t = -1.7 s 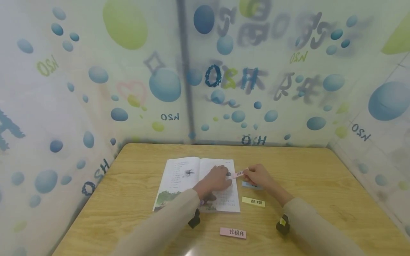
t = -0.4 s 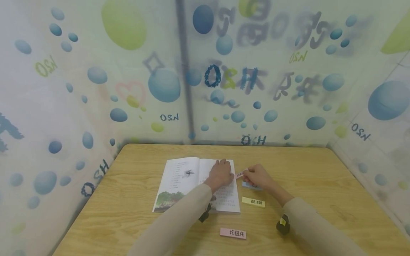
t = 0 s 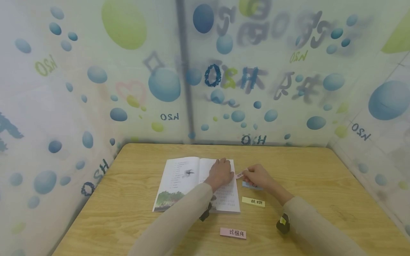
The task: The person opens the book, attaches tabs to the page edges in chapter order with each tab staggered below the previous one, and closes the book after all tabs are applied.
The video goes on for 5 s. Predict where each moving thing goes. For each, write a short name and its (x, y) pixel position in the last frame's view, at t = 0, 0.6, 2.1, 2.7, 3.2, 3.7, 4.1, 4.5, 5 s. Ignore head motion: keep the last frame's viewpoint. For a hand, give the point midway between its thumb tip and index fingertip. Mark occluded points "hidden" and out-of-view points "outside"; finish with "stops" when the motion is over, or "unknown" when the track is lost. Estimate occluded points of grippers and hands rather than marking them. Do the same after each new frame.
pink paper tab: (240, 174) (241, 175) (240, 174) (241, 173) (241, 173) (241, 173) (241, 173) (241, 173) (238, 161)
left hand: (227, 169) (227, 171) (201, 194) (202, 195) (203, 195) (211, 198) (214, 200) (213, 198) (210, 188)
right hand: (241, 176) (241, 177) (234, 184) (225, 205) (226, 204) (226, 202) (223, 197) (224, 199) (235, 183)

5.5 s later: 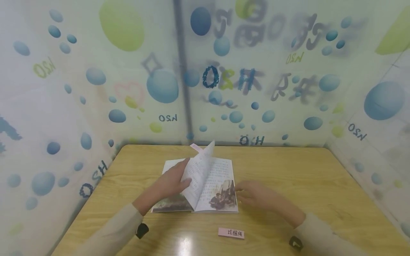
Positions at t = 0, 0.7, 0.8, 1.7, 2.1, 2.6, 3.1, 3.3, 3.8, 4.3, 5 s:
pink paper tab: (197, 149) (160, 173) stops
left hand: (186, 169) (170, 179) (174, 182) (202, 190) (203, 188) (203, 186) (204, 185) (205, 189) (206, 195) (205, 198) unknown
right hand: (231, 195) (223, 202) (221, 204) (219, 205) (219, 205) (219, 202) (219, 201) (219, 201) (221, 199) stops

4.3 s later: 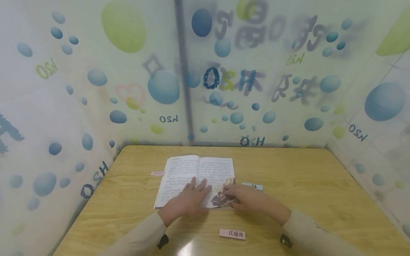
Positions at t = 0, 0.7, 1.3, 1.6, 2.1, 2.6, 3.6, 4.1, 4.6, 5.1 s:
right hand: (224, 200) (223, 200) (224, 200) (222, 197) (223, 186) (236, 180) (222, 200) stops

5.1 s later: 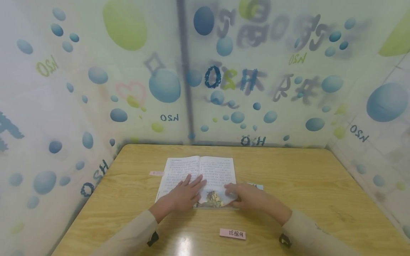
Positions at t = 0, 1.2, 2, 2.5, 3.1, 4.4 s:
right hand: (224, 200) (225, 196) (221, 184) (229, 172) (232, 186) (221, 200)

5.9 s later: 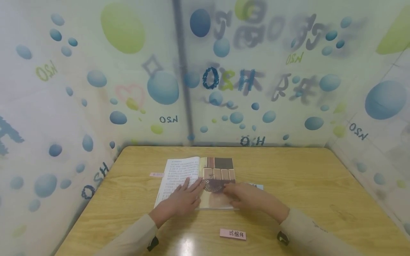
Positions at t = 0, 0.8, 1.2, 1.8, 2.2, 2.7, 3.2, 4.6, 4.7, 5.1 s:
left hand: (199, 190) (200, 191) (201, 190) (208, 188) (203, 184) (182, 166) (168, 170) (200, 189) (200, 189) unknown
right hand: (223, 199) (222, 195) (218, 189) (219, 188) (224, 171) (233, 183) (228, 193) (222, 203) stops

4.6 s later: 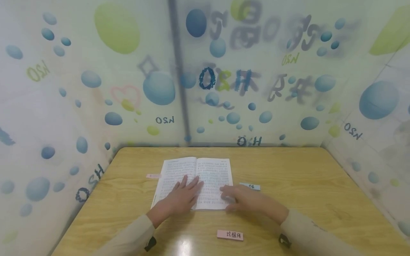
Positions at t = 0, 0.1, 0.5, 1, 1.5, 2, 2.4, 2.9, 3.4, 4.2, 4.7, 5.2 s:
right hand: (220, 204) (220, 204) (220, 202) (221, 200) (221, 197) (220, 195) (221, 190) (234, 179) (235, 186) (224, 193) (216, 200) (214, 202)

